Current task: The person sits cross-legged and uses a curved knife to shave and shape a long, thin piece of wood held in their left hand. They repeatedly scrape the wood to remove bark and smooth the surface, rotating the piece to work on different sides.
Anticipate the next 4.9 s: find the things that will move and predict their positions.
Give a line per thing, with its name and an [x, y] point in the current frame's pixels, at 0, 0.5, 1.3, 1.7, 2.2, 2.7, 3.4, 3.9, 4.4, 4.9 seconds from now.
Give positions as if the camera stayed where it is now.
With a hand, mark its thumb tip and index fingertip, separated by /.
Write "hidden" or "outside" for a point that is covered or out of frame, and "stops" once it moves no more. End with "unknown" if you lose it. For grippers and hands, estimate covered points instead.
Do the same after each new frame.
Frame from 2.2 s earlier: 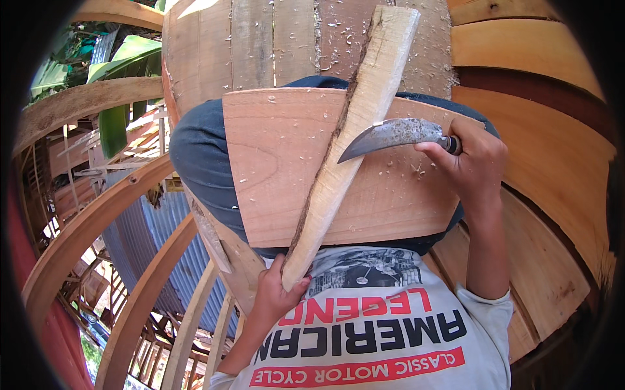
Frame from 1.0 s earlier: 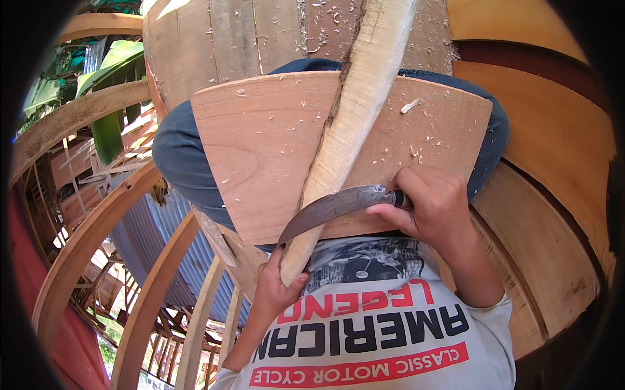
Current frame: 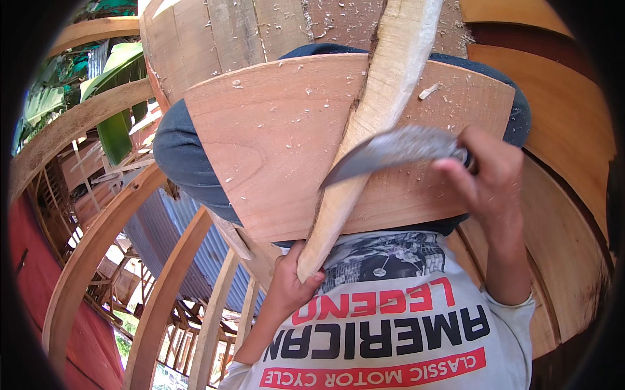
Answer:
long pale wood strip with bark edge: [378, 109] [380, 106] [379, 112] [387, 114] [416, 119] [417, 118] [399, 113] [385, 113] [403, 116] [403, 117]
curved knife: [415, 144] [500, 50] [495, 51] [419, 158] [397, 204] [475, 122] [399, 191] [393, 196] [394, 188] [410, 163]
left hand: [325, 272]/[315, 252] [320, 272]/[316, 249] [327, 272]/[316, 246] [325, 271]/[316, 245] [331, 272]/[311, 246] [332, 271]/[311, 246] [330, 269]/[312, 240] stops
right hand: [433, 157]/[470, 155] [497, 86]/[509, 114] [492, 95]/[514, 120] [434, 178]/[470, 181] [432, 202]/[463, 198] [447, 178]/[474, 182] [411, 206]/[444, 195] [416, 193]/[448, 177] [442, 156]/[464, 147] [444, 154]/[465, 141]

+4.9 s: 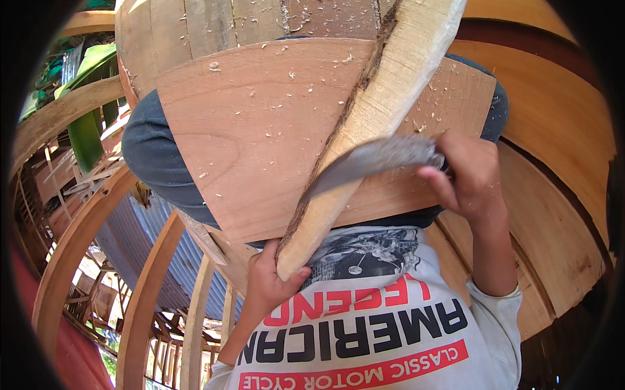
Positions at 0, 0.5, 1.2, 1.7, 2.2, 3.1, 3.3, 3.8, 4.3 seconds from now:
long pale wood strip with bark edge: [379, 109] [343, 103] [411, 93] [469, 121] [490, 112] [499, 46] [497, 44] [459, 34] [479, 46]
curved knife: [393, 153] [391, 135] [474, 98] [514, 105] [528, 106] [453, 150] [461, 146] [452, 129] [457, 139]
left hand: [310, 268]/[288, 240] [309, 266]/[292, 242] [320, 281]/[306, 249] unknown
right hand: [427, 142]/[447, 128] [410, 146]/[443, 138] [404, 156]/[395, 145] [468, 121]/[440, 116] [486, 118]/[457, 113] [482, 120]/[488, 143] [493, 111]/[498, 138] [485, 112]/[487, 133] [489, 112]/[493, 123]

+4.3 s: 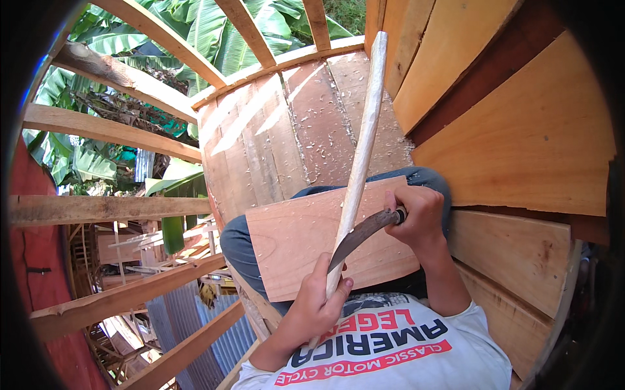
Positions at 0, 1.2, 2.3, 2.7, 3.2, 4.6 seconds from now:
long pale wood strip with bark edge: [357, 175] [325, 181] [333, 180] [344, 182] [312, 183] [330, 187]
curved knife: [372, 224] [338, 230] [346, 222] [360, 213] [354, 211] [341, 215]
left hand: [348, 279]/[342, 270] [328, 276]/[326, 268] [335, 272]/[330, 264] [339, 280]/[336, 268] [319, 276]/[317, 268] [326, 286]/[323, 279]
right hand: [390, 201]/[396, 205] [356, 219]/[368, 227] [351, 218]/[369, 221] [382, 195]/[385, 197] [373, 207]/[380, 210] [363, 209]/[369, 210]

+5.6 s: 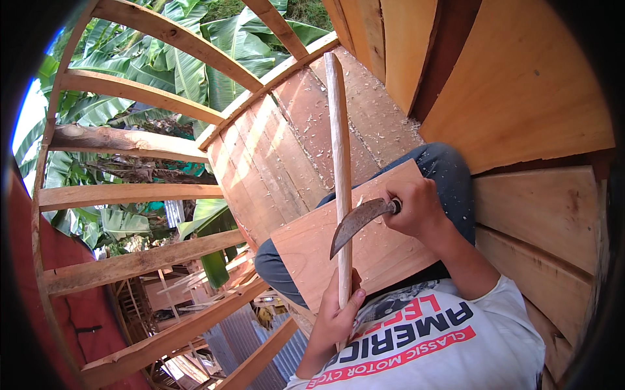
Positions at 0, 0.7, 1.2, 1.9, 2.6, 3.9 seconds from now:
long pale wood strip with bark edge: [343, 190] [304, 200] [329, 186] [349, 200] [342, 202] [374, 195]
curved knife: [365, 213] [376, 175] [348, 243] [407, 124] [377, 189] [388, 216]
left hand: [360, 292]/[358, 283] [330, 282]/[332, 276] [329, 281]/[343, 269] [343, 292]/[346, 285] [350, 282]/[346, 274] [364, 290]/[363, 280]
right hand: [386, 201]/[389, 200] [384, 180]/[399, 183] [360, 249]/[386, 231] [408, 143]/[432, 155] [385, 196]/[413, 193] [394, 222]/[423, 211]

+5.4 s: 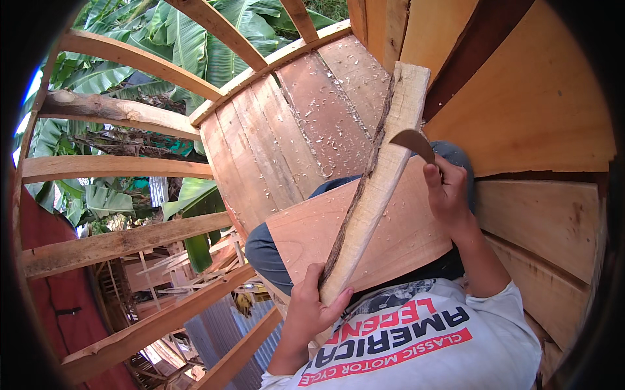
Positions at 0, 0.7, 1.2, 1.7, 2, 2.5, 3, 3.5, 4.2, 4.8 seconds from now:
long pale wood strip with bark edge: [378, 187] [375, 185] [350, 183] [352, 186] [346, 179] [355, 240] [364, 238] [369, 232] [367, 233] [364, 229]
curved knife: [421, 146] [420, 146] [375, 214] [378, 212] [378, 206] [380, 252] [383, 233] [386, 223] [387, 219] [384, 216]
left hand: [351, 288]/[328, 267] [349, 292]/[335, 270] [333, 284]/[313, 266] [330, 280]/[310, 267] [327, 282]/[307, 267] [348, 325]/[326, 318] stops
right hand: [409, 187]/[423, 189] [416, 166]/[423, 179] [386, 217]/[406, 209] [393, 215]/[418, 209] [389, 218]/[418, 215] [388, 259]/[414, 253] [391, 240]/[419, 235] [392, 236]/[419, 230] [393, 227]/[421, 222] [391, 228]/[421, 222]

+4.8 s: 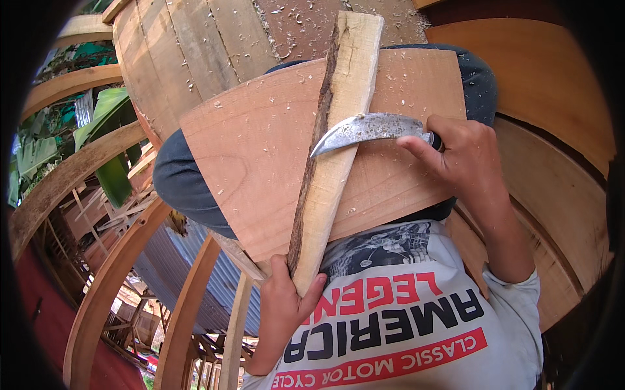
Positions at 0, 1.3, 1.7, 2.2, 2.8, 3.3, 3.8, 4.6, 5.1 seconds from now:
long pale wood strip with bark edge: [338, 136] [334, 127] [332, 124] [330, 123] [339, 123] [344, 126] [350, 132] [344, 130] [343, 135]
curved knife: [385, 126] [389, 120] [375, 155] [367, 171] [395, 137] [375, 179] [474, 54] [384, 166] [430, 69]
left hand: [323, 276]/[291, 267] [321, 279]/[292, 268] [322, 279]/[294, 270] [323, 281]/[295, 271] [324, 278]/[299, 265] [327, 281]/[302, 265] [324, 284]/[302, 266] [325, 279]/[311, 264] [320, 284]/[317, 266]
right hand: [398, 147]/[437, 148] [400, 139]/[438, 144] [385, 167]/[423, 153] [382, 183]/[424, 171] [410, 154]/[449, 156] [393, 183]/[436, 175] [471, 81]/[481, 98] [400, 180]/[442, 170] [436, 97]/[462, 112]

